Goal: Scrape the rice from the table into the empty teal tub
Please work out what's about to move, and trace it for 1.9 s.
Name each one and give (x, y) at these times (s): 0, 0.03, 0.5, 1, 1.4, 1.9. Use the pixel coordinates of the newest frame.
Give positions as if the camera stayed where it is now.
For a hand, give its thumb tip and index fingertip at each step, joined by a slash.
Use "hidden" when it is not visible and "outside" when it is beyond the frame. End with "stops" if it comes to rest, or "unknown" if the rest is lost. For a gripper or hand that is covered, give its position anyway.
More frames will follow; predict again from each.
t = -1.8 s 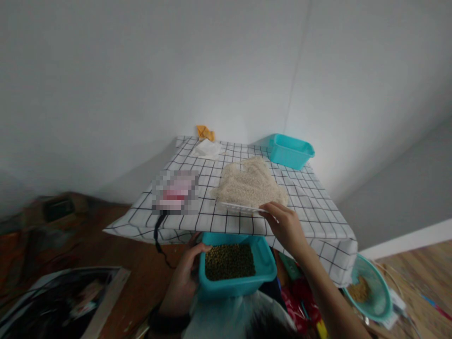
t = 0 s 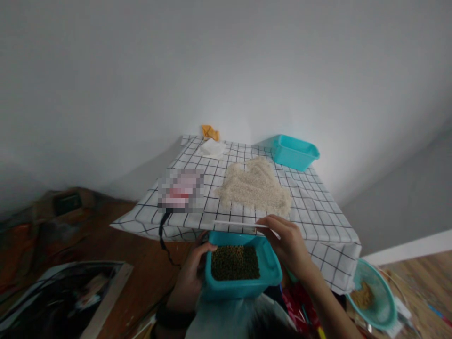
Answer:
white slotted plastic scraper: (239, 225) (240, 224) (311, 185) (289, 182) (285, 176) (280, 173)
teal tub of beans: (242, 266) (242, 266) (247, 268) (259, 273) (256, 267) (249, 265)
pile of white rice: (254, 187) (254, 187) (254, 187) (254, 187) (257, 179) (257, 178)
left hand: (219, 268)/(215, 249) (219, 269)/(215, 249) (224, 271)/(219, 251) (230, 277)/(227, 257) (220, 265)/(221, 242) (212, 256)/(213, 235)
right hand: (261, 228)/(256, 230) (262, 228)/(258, 231) (321, 191)/(320, 192) (297, 183)/(295, 185) (292, 175)/(291, 176) (289, 173)/(288, 174)

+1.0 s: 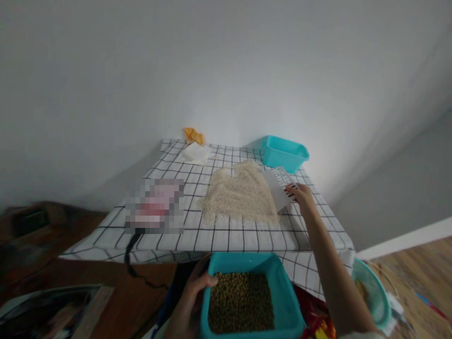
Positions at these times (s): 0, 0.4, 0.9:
white slotted plastic scraper: (280, 187) (275, 182) (269, 179)
teal tub of beans: (249, 299) (246, 290) (237, 290)
left hand: (214, 309)/(212, 281) (203, 294)/(206, 262) (191, 286)/(194, 257)
right hand: (288, 188)/(286, 190) (282, 180)/(281, 181) (279, 179)/(278, 180)

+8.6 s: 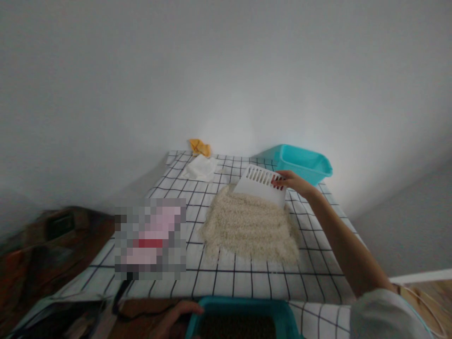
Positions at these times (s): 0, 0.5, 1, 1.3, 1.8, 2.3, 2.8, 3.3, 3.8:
white slotted plastic scraper: (261, 186) (265, 186) (269, 195) (270, 200) (273, 209) (275, 214) (277, 223) (280, 233) (289, 237)
right hand: (273, 184)/(270, 184) (281, 186)/(281, 185) (284, 195)/(286, 194) (286, 199)/(286, 198) (289, 208)/(288, 207) (292, 212)/(292, 211) (294, 220)/(295, 220) (300, 230)/(298, 230) (308, 234)/(305, 233)

